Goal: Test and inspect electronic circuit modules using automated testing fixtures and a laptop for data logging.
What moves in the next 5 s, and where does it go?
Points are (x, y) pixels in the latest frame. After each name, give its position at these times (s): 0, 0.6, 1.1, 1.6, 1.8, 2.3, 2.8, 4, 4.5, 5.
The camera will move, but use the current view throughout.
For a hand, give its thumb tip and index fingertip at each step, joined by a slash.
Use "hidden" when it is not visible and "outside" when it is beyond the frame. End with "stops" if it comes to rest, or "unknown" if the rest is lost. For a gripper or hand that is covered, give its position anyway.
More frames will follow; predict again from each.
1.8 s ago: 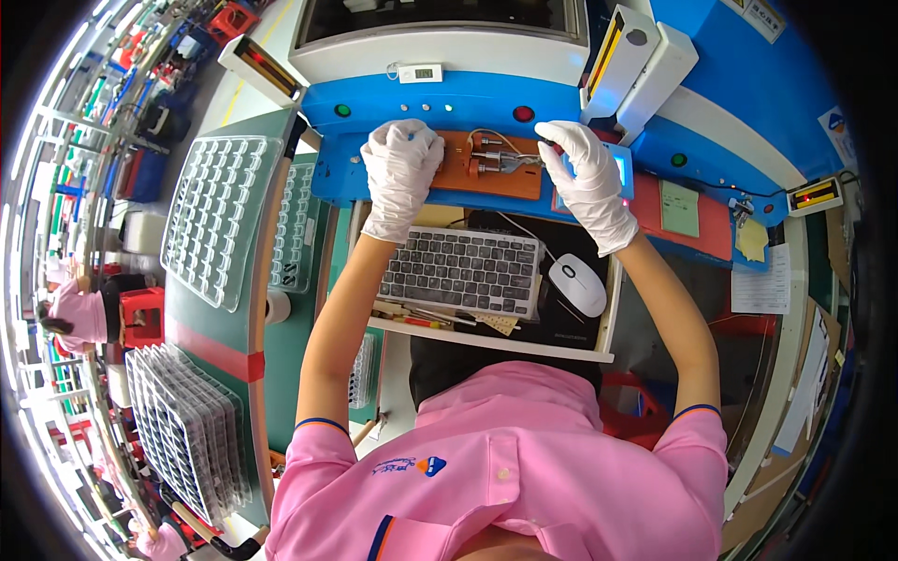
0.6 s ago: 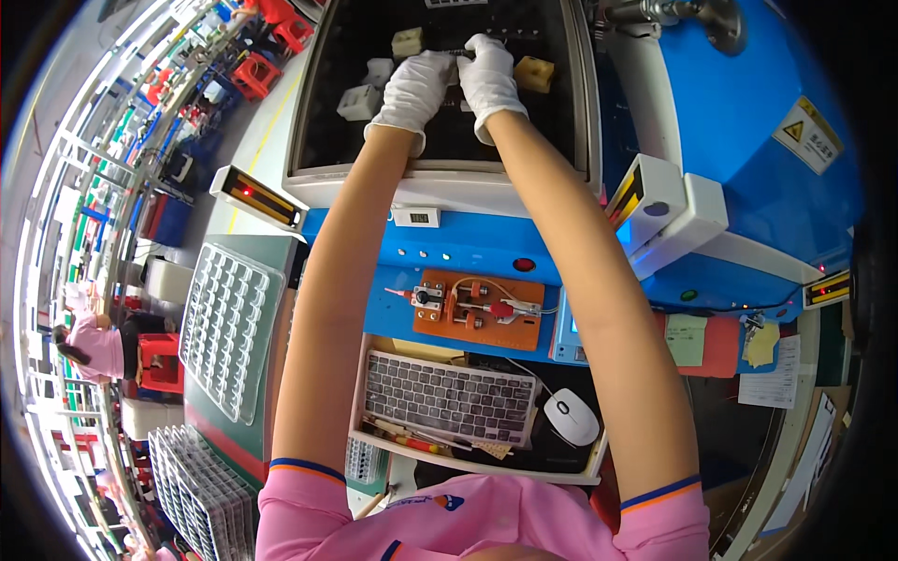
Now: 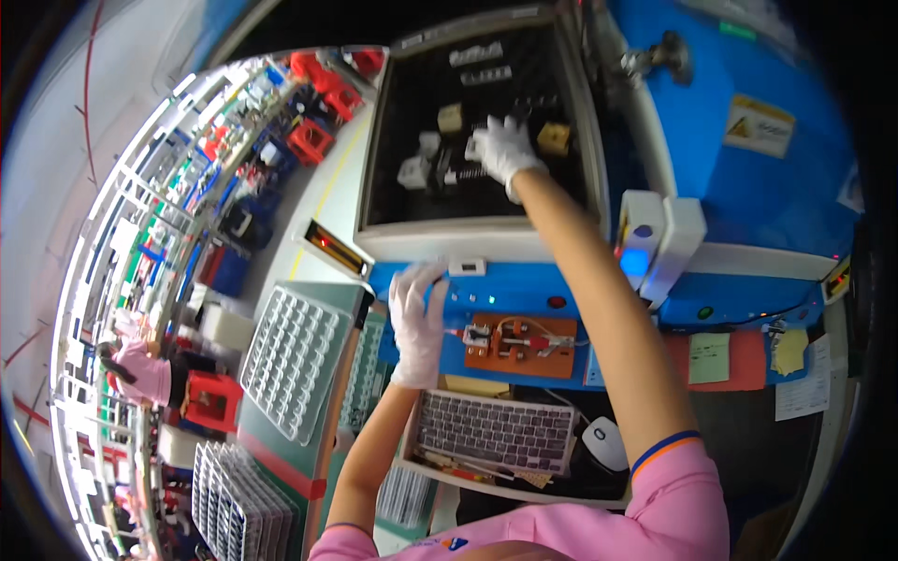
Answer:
small black module: (480, 143) (464, 181) (464, 181) (464, 181) hidden hidden hidden hidden hidden hidden
small black module: hidden hidden hidden (250, 335) (260, 318) (271, 307) hidden hidden hidden hidden
small black module: (477, 335) (477, 335) (477, 335) (477, 335) (477, 335) (477, 335) (477, 335) (477, 335) (517, 343) (564, 352)
left hand: (442, 285)/(440, 269) (438, 308)/(440, 299) (388, 334)/(396, 320) (243, 331)/(243, 324) (254, 313)/(255, 305) (265, 300)/(266, 298) (256, 342)/(256, 338) (184, 491)/(179, 477) (441, 389)/(437, 369) (473, 346)/(475, 336)
right hand: (483, 149)/(473, 129) (553, 326)/(557, 319) (524, 370)/(517, 361) (696, 499)/(700, 489) (656, 503)/(659, 494) (638, 517)/(642, 507) (543, 529)/(530, 517) (536, 353)/(525, 328) (468, 350)/(459, 340) (560, 360)/(543, 345)

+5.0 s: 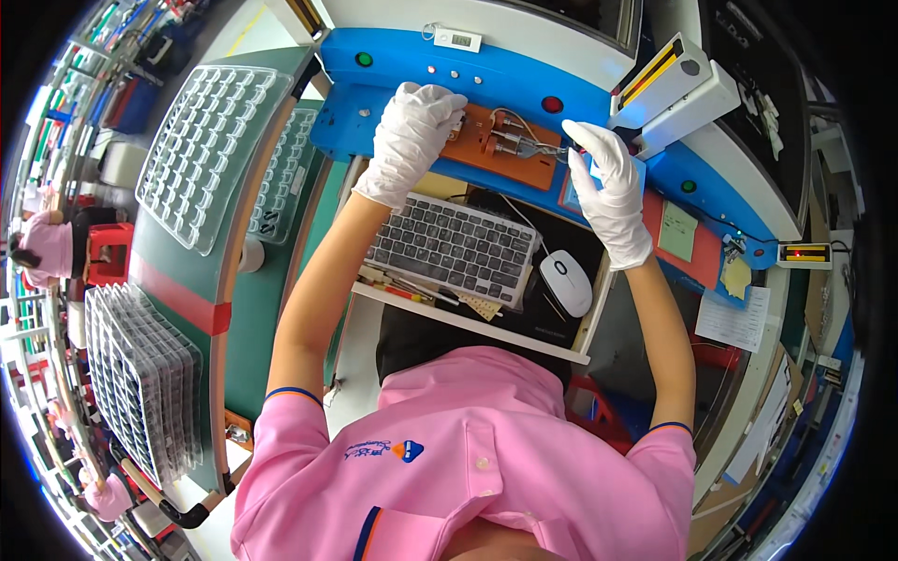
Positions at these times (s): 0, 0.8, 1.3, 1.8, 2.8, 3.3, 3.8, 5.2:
small black module: hidden hidden hidden hidden hidden (438, 69) hidden (441, 113)
small black module: hidden hidden (450, 124) (450, 124) (450, 124) (450, 124) (450, 124) (571, 146)
small black module: (577, 146) hidden hidden hidden hidden outside outside hidden
left hand: (456, 116)/(461, 105) (444, 129)/(450, 108) outside outside (447, 17)/(453, 7) (439, 63)/(441, 60) (413, 165)/(415, 148) (455, 115)/(447, 103)
right hand: (573, 152)/(566, 122) (481, 216)/(453, 190) (455, 281)/(409, 236) outside outside (558, 112)/(563, 92) (518, 166)/(523, 165) (562, 153)/(555, 130)

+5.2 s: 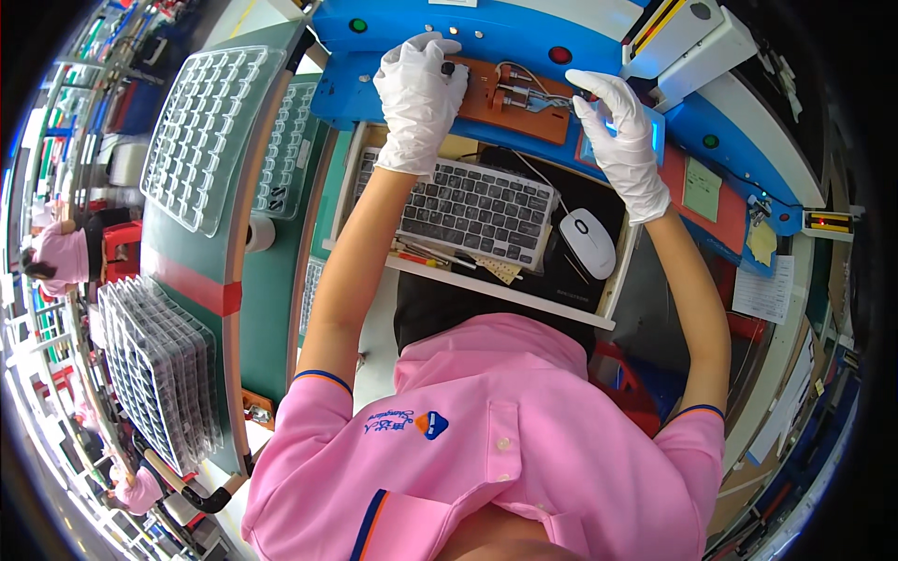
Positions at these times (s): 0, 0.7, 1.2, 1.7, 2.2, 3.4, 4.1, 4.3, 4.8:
small black module: (448, 67) (469, 71) stops
small black module: (589, 95) (801, 77) (766, 63) (768, 59) (771, 54) hidden hidden hidden hidden
small black module: hidden hidden hidden hidden hidden (161, 128) (139, 186) hidden hidden
left hand: (463, 69)/(453, 57) (692, 144)/(720, 141) (755, 68)/(756, 60) (783, 89)/(790, 80) (677, 149)/(690, 136) (163, 136)/(165, 121) (145, 199)/(144, 181) (110, 245)/(108, 226) (135, 334)/(140, 338)

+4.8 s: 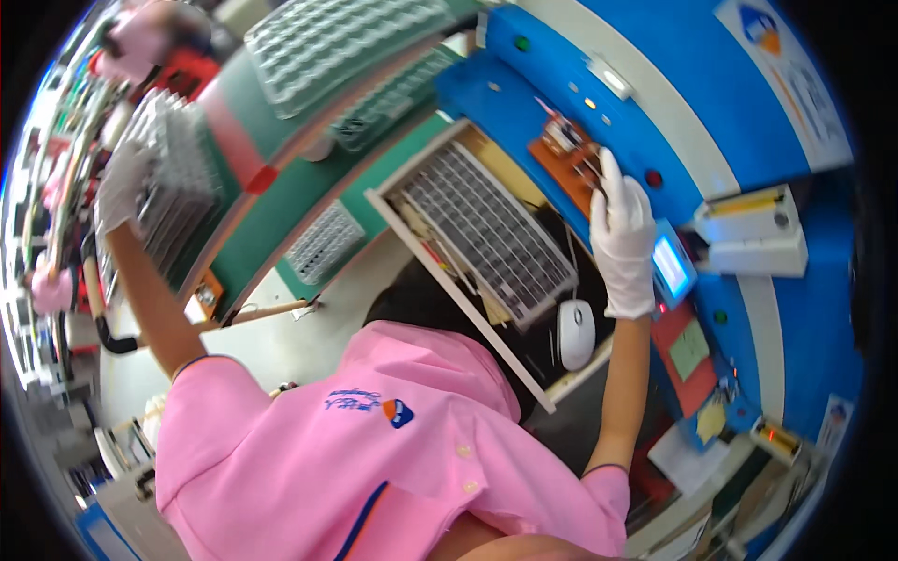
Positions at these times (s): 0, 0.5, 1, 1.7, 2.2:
small black module: (561, 133) hidden hidden hidden (635, 175)
small black module: hidden (135, 134) (566, 111) hidden hidden
left hand: (150, 147)/(150, 156) (137, 112)/(145, 107) (562, 128)/(574, 113) (569, 124)/(568, 115) (561, 120)/(589, 107)
right hand: (607, 191)/(613, 152) (588, 143)/(584, 118) (587, 128)/(585, 103) (621, 217)/(623, 192) (628, 178)/(636, 157)

